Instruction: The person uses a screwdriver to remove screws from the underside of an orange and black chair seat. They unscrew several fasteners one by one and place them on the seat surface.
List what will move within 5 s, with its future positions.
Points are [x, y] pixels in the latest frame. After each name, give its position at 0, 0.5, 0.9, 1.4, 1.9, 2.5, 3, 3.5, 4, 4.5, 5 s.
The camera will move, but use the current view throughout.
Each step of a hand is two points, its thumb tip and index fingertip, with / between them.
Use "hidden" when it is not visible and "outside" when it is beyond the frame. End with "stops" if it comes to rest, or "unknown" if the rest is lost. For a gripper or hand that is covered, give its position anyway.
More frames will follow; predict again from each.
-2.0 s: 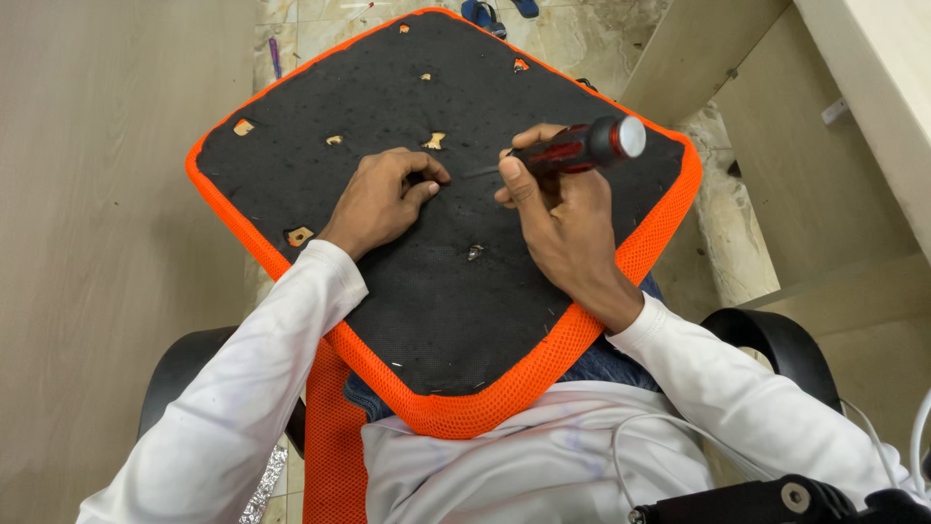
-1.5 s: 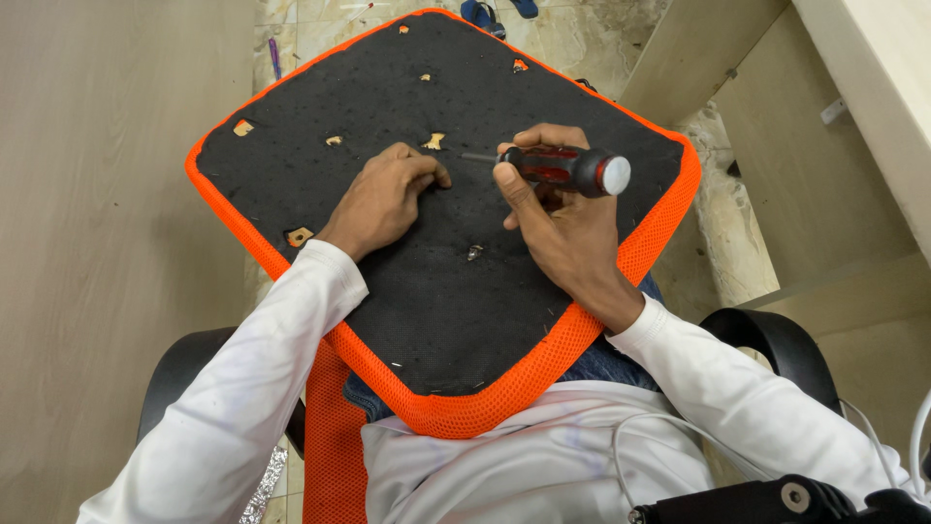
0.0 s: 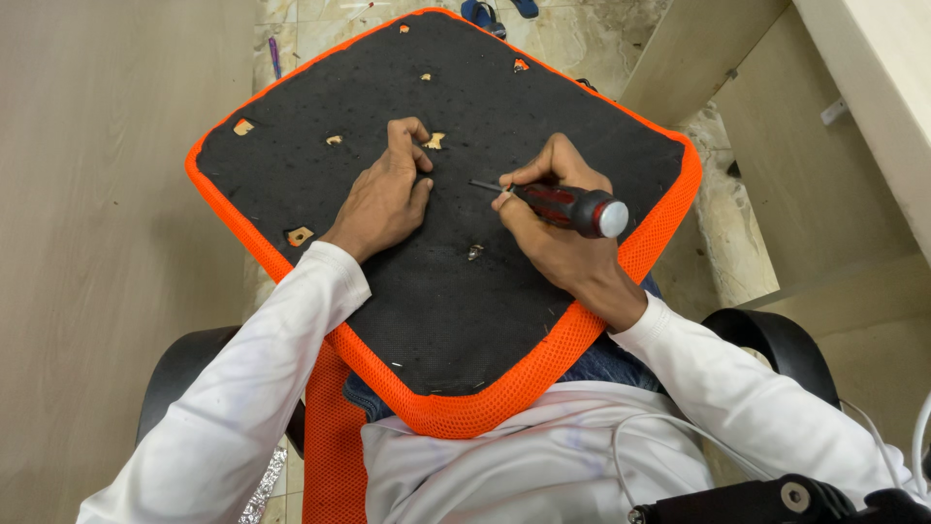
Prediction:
red and black screwdriver: [560, 205] [555, 205] [558, 203] [555, 209] [556, 215] [558, 208] [575, 199] [579, 201] [590, 200] [584, 200] [606, 205]
left hand: [425, 183]/[418, 138] [428, 184]/[439, 163] [425, 181]/[414, 117] [426, 183]/[412, 119] [426, 184]/[419, 128] [438, 190]/[446, 173] [473, 250]/[458, 223] [454, 235]/[462, 206] [449, 210]/[447, 196] [443, 200]/[446, 194] [443, 201]/[446, 194]
right hand: [500, 193]/[520, 184] [496, 203]/[516, 199] [499, 206]/[517, 201] [497, 203]/[516, 200] [498, 193]/[518, 193] [498, 196]/[514, 201] [513, 186]/[525, 199] [515, 186]/[527, 200] [525, 183]/[533, 200] [517, 203]/[526, 216] [537, 184]/[539, 198]

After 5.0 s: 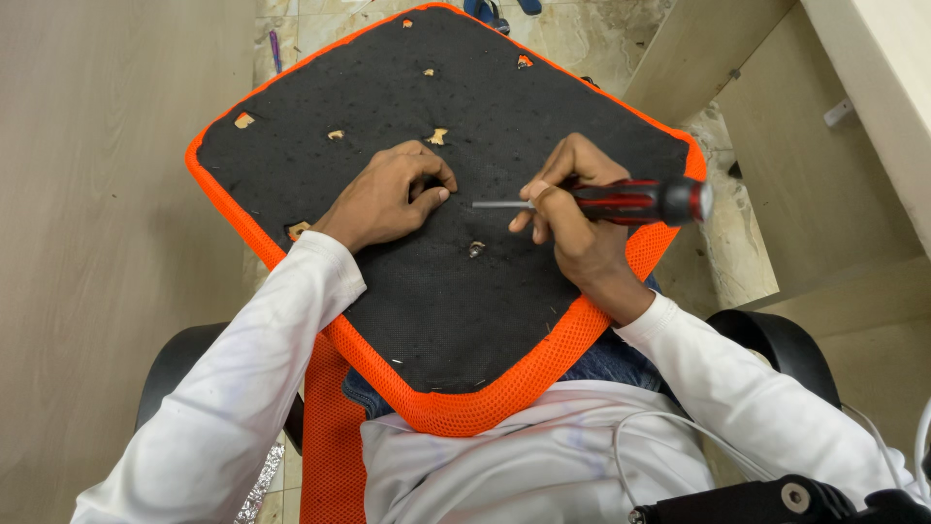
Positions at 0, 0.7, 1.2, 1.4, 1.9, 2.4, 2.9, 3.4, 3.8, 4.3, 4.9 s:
red and black screwdriver: [611, 202] [583, 187] [578, 185] [595, 196] [596, 196] [617, 200] [577, 182] [573, 185] [574, 176] [564, 168] [531, 133]
left hand: [446, 197]/[449, 190] [447, 197]/[450, 189] [448, 198]/[456, 188] [456, 217]/[463, 202] [474, 256]/[478, 232] [478, 263]/[480, 235] [473, 266]/[473, 249] [479, 262]/[481, 250] stops
right hand: [542, 181]/[544, 195] [517, 188]/[531, 203] [510, 188]/[531, 205] [524, 174]/[535, 196] [520, 179]/[535, 203] [542, 173]/[554, 207] [499, 183]/[523, 208] [498, 187]/[529, 217] [498, 175]/[526, 207] [487, 177]/[515, 195] [498, 170]/[517, 129]

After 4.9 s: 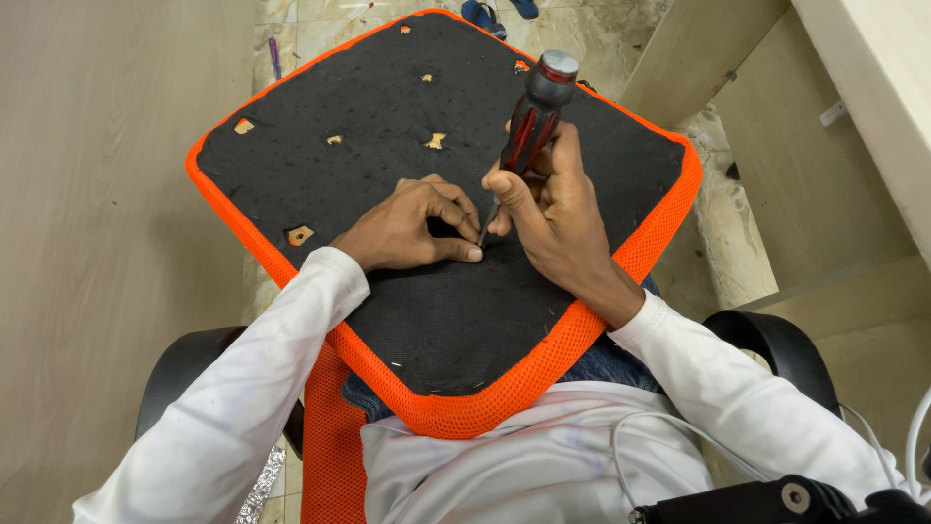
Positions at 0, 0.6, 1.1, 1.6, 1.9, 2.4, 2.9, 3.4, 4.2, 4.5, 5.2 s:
red and black screwdriver: [528, 137] [503, 132] [521, 138] [507, 138] [513, 130] [520, 143] [518, 142] [503, 142] [523, 136] [518, 138] [536, 143]
right hand: [495, 175]/[515, 133] [494, 181]/[501, 118] [483, 190]/[495, 136] [481, 197]/[495, 117] [497, 184]/[519, 99] [477, 200]/[517, 131] [479, 201]/[505, 125] [487, 196]/[493, 119] [492, 181]/[504, 115] stops

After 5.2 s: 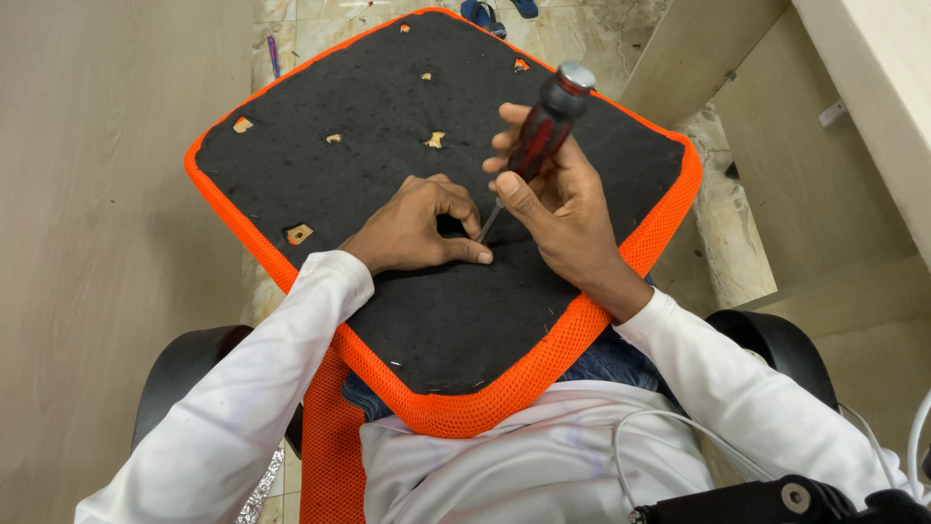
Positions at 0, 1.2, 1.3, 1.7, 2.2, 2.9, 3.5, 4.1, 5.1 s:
left hand: [489, 264]/[470, 248] [481, 257]/[480, 244] [481, 260]/[470, 244] [482, 263]/[485, 244] [488, 268]/[468, 247] [484, 264]/[492, 238] [490, 267]/[451, 243] [487, 264]/[472, 248] [500, 273]/[476, 252]
right hand: [498, 181]/[510, 114] [485, 195]/[490, 122] [482, 198]/[490, 123] [472, 215]/[505, 107] [483, 198]/[499, 120] [477, 208]/[507, 104] [484, 196]/[516, 117] [493, 185]/[506, 117] [498, 181]/[510, 123]

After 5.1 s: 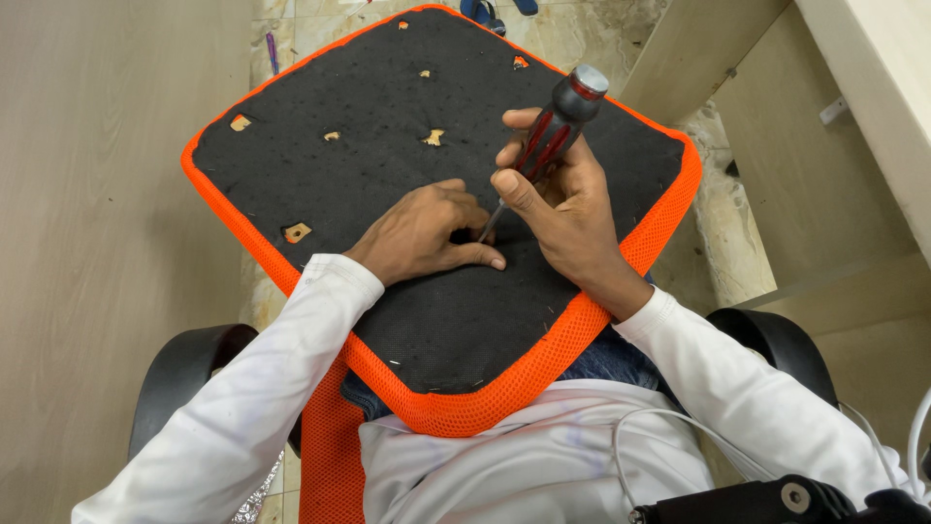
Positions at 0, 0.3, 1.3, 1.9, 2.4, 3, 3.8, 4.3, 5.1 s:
red and black screwdriver: [548, 141] [551, 141] [560, 141] [559, 139] [563, 142] [562, 141] [568, 138] [570, 137] [576, 134]
left hand: [500, 272]/[476, 251] [501, 268]/[480, 247] [508, 267]/[477, 245] [488, 260]/[484, 246] [480, 256]/[461, 246] [474, 266]/[463, 249] [479, 263]/[477, 238] [482, 257]/[484, 229] [489, 209]/[487, 201]
right hand: [497, 181]/[509, 122] [498, 178]/[512, 129] [518, 165]/[523, 126] [518, 166]/[524, 123] [518, 166]/[525, 128] [515, 165]/[524, 128] [520, 159]/[531, 125] [520, 161]/[531, 126] [533, 146]/[545, 117]

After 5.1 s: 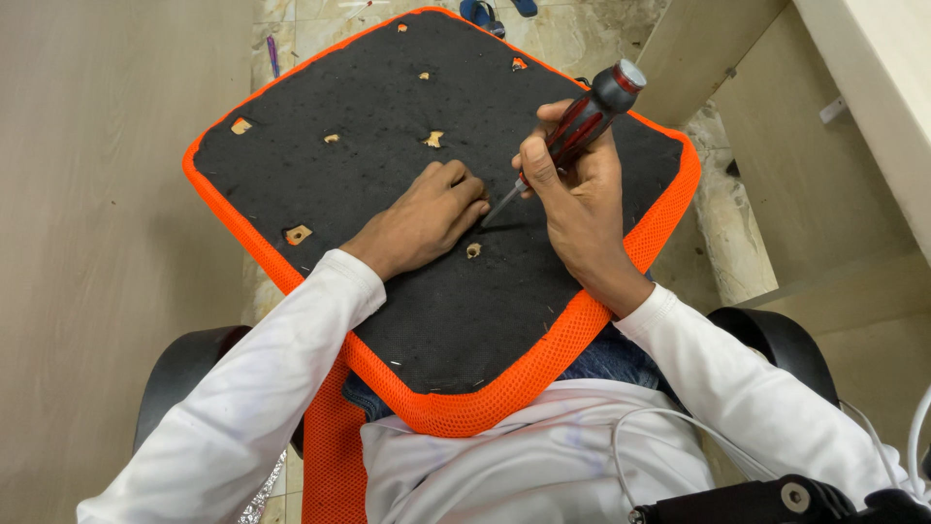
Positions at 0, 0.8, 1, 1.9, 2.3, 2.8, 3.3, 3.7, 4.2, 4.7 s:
red and black screwdriver: [573, 134] [583, 121] [603, 106] [642, 78] [628, 81] [648, 121] [632, 151] [612, 114] [570, 130] [576, 126]
orange and black chair seat: [441, 210] [441, 210] [441, 210] [435, 211] [444, 215] [454, 228] [442, 241] [435, 231] stops
small dark screw: hidden [474, 188] [489, 181] [489, 181] [492, 192] [462, 213] [449, 218] hidden hidden hidden
left hand: [487, 209]/[485, 201] [464, 183]/[467, 177] [481, 203]/[470, 173] [488, 218]/[481, 181] [491, 224]/[488, 185] [466, 255]/[468, 213] [462, 240]/[453, 225] [458, 216]/[489, 199] [522, 235]/[535, 222] [530, 240]/[539, 224]
right hand: [531, 146]/[543, 116] [548, 124]/[557, 106] [568, 106]/[575, 95] [601, 84]/[613, 81] [587, 89]/[602, 83] [602, 117]/[620, 117] [580, 151]/[606, 144] [566, 140]/[579, 131] [526, 174]/[537, 125] [537, 172]/[536, 137]

